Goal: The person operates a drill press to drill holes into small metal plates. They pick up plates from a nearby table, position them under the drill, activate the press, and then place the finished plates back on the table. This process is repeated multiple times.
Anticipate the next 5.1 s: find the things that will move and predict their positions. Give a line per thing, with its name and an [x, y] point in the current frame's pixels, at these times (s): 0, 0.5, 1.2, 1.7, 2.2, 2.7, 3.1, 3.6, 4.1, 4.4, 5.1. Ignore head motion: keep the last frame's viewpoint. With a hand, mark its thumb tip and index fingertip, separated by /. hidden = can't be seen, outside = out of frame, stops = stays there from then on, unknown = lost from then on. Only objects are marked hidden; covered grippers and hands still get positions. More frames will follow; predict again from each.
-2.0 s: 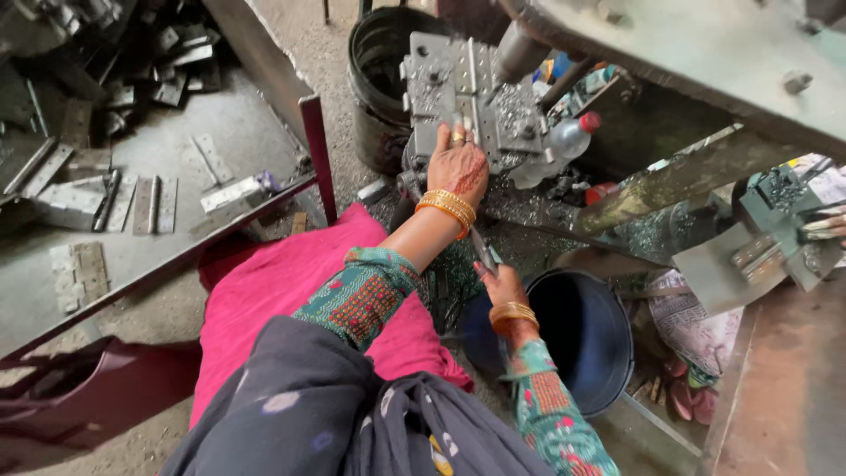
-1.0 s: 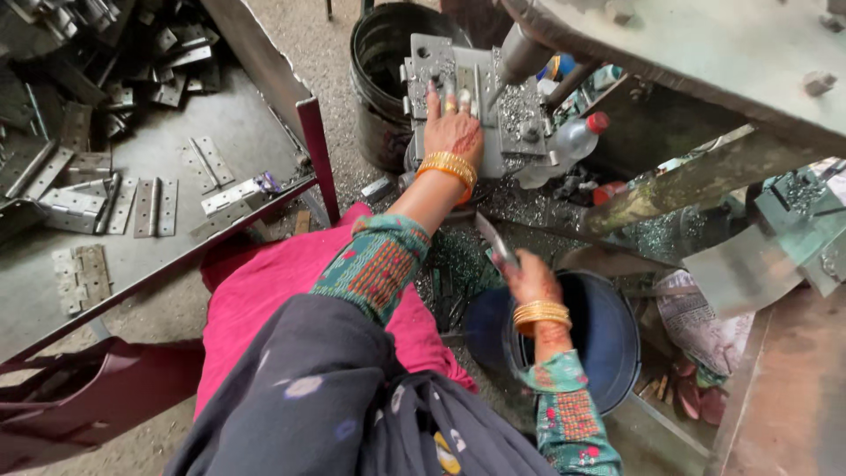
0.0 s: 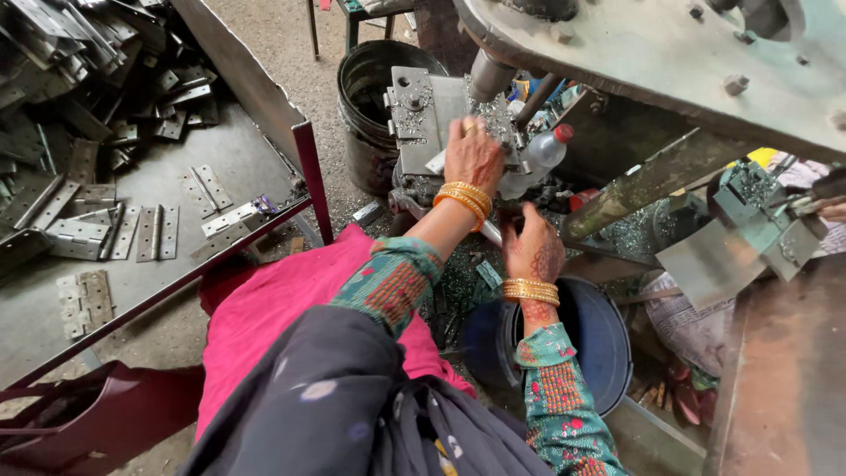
metal press lever handle: [492, 234] [489, 230] [486, 228] [474, 257] [473, 252] [474, 253] [480, 244] [482, 242] [478, 247] [468, 258] [478, 244]
steel hinge plate: [452, 153] [465, 166] [457, 145] [454, 141] [454, 137] [453, 140] [449, 127] [454, 122] [456, 132] [448, 132] [453, 98]
left hand: [489, 151]/[484, 146] [471, 189]/[460, 171] [463, 166]/[453, 151] [464, 160]/[453, 148] [462, 162]/[452, 153] [461, 170]/[449, 162] [459, 159]/[447, 160] [452, 150]/[446, 137] [454, 164]/[449, 156] [449, 161]/[445, 150] [454, 131]/[446, 120]
right hand: [501, 213]/[513, 216] [498, 214]/[509, 219] [494, 230]/[513, 224] [478, 269]/[494, 275] [477, 263]/[493, 269] [472, 264]/[487, 274] [480, 259]/[495, 265] [478, 259]/[493, 269] [478, 263]/[492, 273] [466, 273]/[482, 282] [480, 263]/[495, 267]

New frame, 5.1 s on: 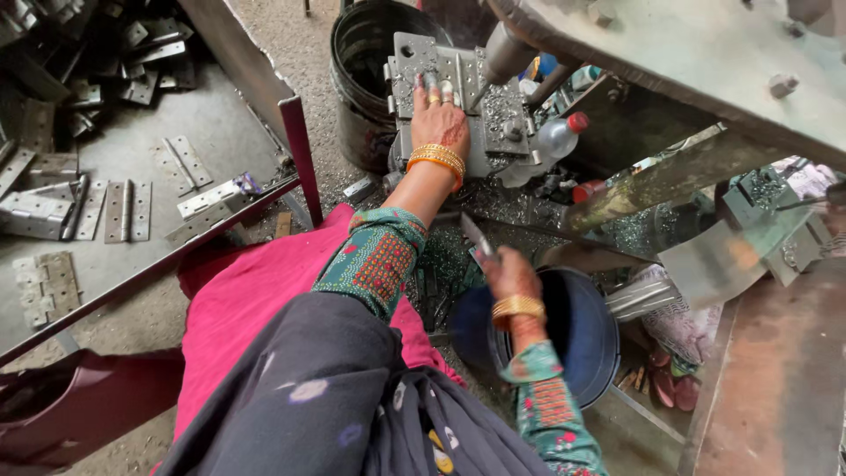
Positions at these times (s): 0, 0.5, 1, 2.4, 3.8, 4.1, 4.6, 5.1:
metal press lever handle: [477, 238] [475, 250] [475, 232] [486, 225] [486, 229] [485, 228] [515, 248] [515, 248]
steel hinge plate: hidden hidden [217, 211] [217, 217] [233, 202] [239, 212] [380, 214] [444, 241]
left hand: [457, 117]/[449, 104] [437, 168]/[429, 140] [211, 228]/[205, 216] [213, 234]/[189, 229] [244, 219]/[229, 197] [247, 225]/[236, 210] [374, 215]/[368, 203] [435, 233]/[429, 213]
right hand: [478, 259]/[494, 263] [477, 269]/[495, 265] [497, 226]/[513, 231] [508, 224]/[519, 232] [517, 241]/[525, 243] [517, 237]/[524, 243] [452, 245]/[472, 230] [461, 250]/[457, 228]

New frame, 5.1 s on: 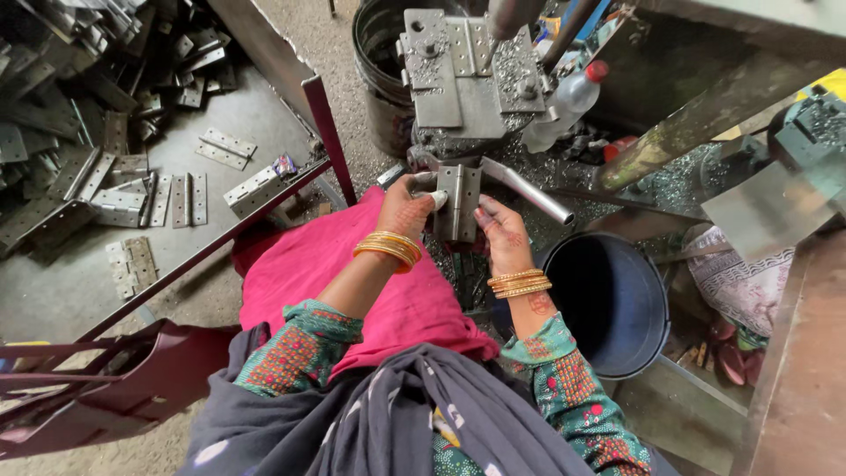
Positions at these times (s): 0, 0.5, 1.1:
metal press lever handle: [529, 192] [499, 188] [490, 216]
steel hinge plate: [457, 202] [461, 114] [464, 98]
left hand: [448, 194]/[441, 178] [465, 133]/[460, 121] [469, 118]/[462, 122]
right hand: [473, 208]/[468, 189] [515, 203]/[524, 197] [492, 227]/[509, 231]

